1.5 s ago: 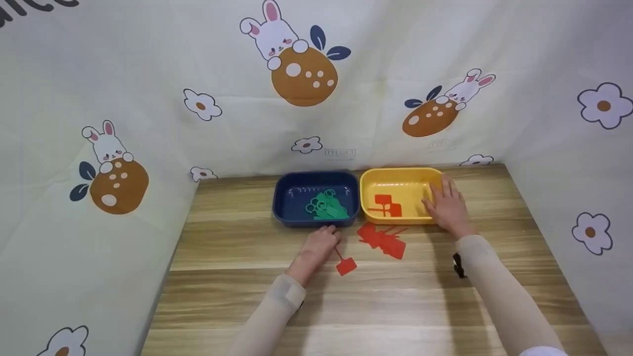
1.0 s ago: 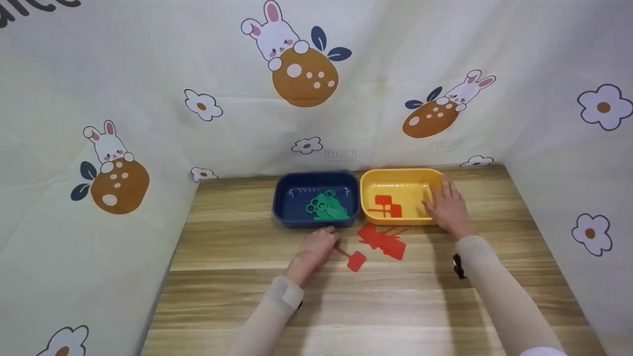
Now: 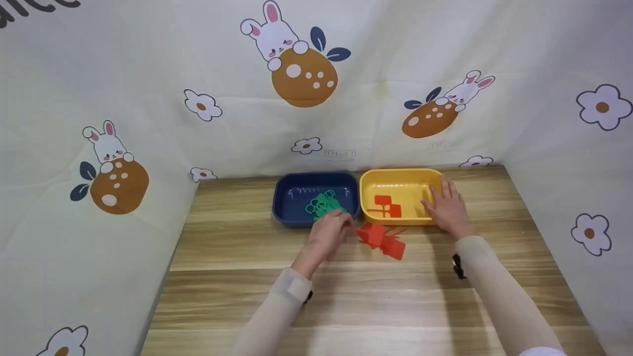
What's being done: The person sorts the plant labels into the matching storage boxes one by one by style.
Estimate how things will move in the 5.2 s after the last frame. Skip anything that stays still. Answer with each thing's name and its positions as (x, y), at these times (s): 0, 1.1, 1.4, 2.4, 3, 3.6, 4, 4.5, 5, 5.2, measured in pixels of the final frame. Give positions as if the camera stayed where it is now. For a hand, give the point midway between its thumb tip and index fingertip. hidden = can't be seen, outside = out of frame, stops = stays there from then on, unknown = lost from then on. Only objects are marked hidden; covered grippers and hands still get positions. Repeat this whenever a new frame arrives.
red T-shaped plant label: (375, 235) (394, 199) (395, 201) (393, 210) stops
left hand: (348, 230) (368, 204) (369, 205) (372, 210) (377, 222) (383, 236) (379, 236) (378, 238) (380, 237) (383, 235)

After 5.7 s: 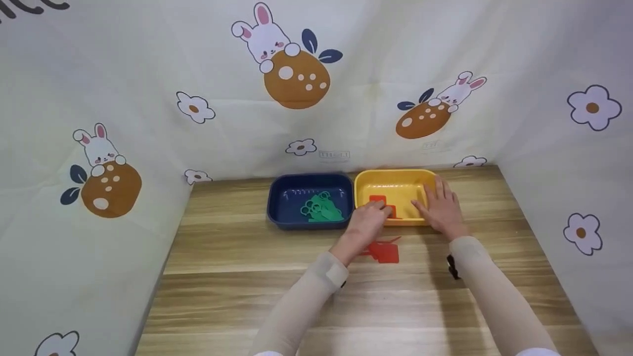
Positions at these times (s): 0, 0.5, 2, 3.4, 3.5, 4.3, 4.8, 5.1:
left hand: (381, 220) (381, 211) (380, 219) (374, 253) (373, 254) (371, 253) (370, 249) (368, 246)

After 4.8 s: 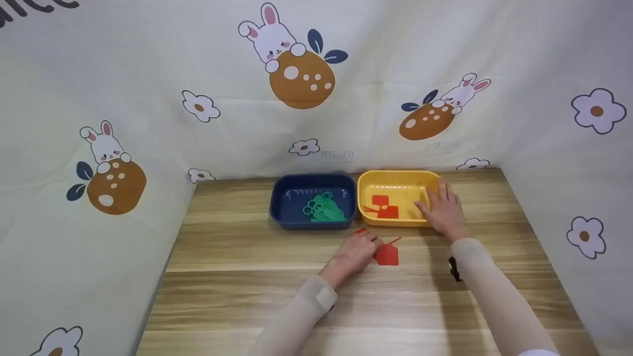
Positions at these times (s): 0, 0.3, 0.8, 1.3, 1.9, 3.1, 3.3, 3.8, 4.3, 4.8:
red T-shaped plant label: (359, 232) (356, 228) hidden hidden (367, 213) (383, 201) (383, 200) (380, 201) (378, 199) (372, 199)
left hand: (372, 249) (370, 247) (366, 242) (366, 235) (365, 224) (379, 202) (380, 202) (375, 210) (371, 210) (376, 219)

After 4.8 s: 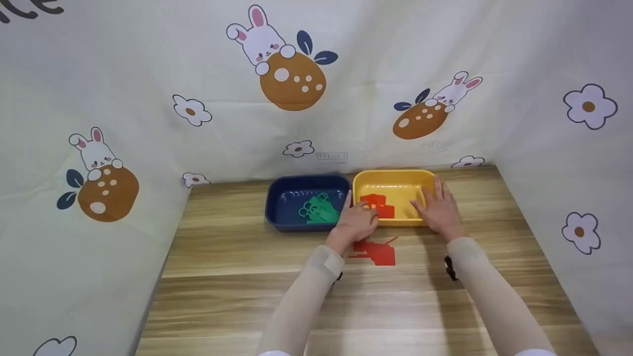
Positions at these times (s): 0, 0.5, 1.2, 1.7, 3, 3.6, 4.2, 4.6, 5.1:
red T-shaped plant label: (359, 245) hidden hidden hidden hidden hidden (372, 224) (372, 219) (374, 207)
left hand: (372, 219) (376, 223) (380, 246) (376, 247) (367, 239) (379, 239) (375, 224) (374, 215) (373, 206)

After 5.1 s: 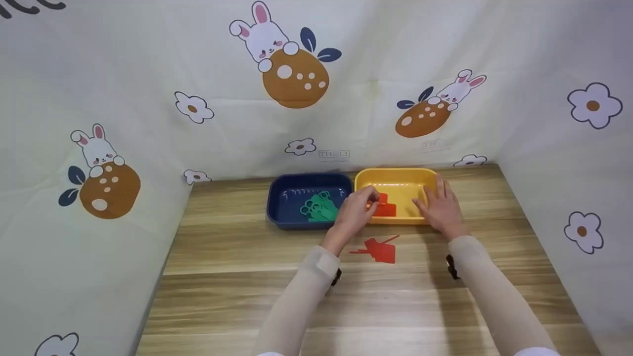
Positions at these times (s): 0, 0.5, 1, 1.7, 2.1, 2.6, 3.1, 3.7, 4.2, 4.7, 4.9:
red T-shaped plant label: (376, 206) (378, 204) (380, 199) (373, 192) stops
left hand: (375, 204) (378, 201) (374, 201) (371, 207) (374, 209) (374, 219) (373, 235) (369, 249) (365, 251) stops

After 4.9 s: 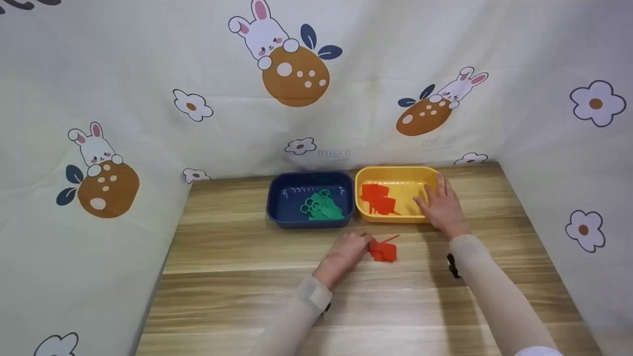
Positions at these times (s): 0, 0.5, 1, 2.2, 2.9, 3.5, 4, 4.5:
red T-shaped plant label: (388, 251) (391, 244) (394, 223) (393, 182) (394, 198) (398, 208) stops
left hand: (364, 248) (366, 245) (369, 233) (375, 201) (376, 208) (373, 209) (376, 210) (374, 216)

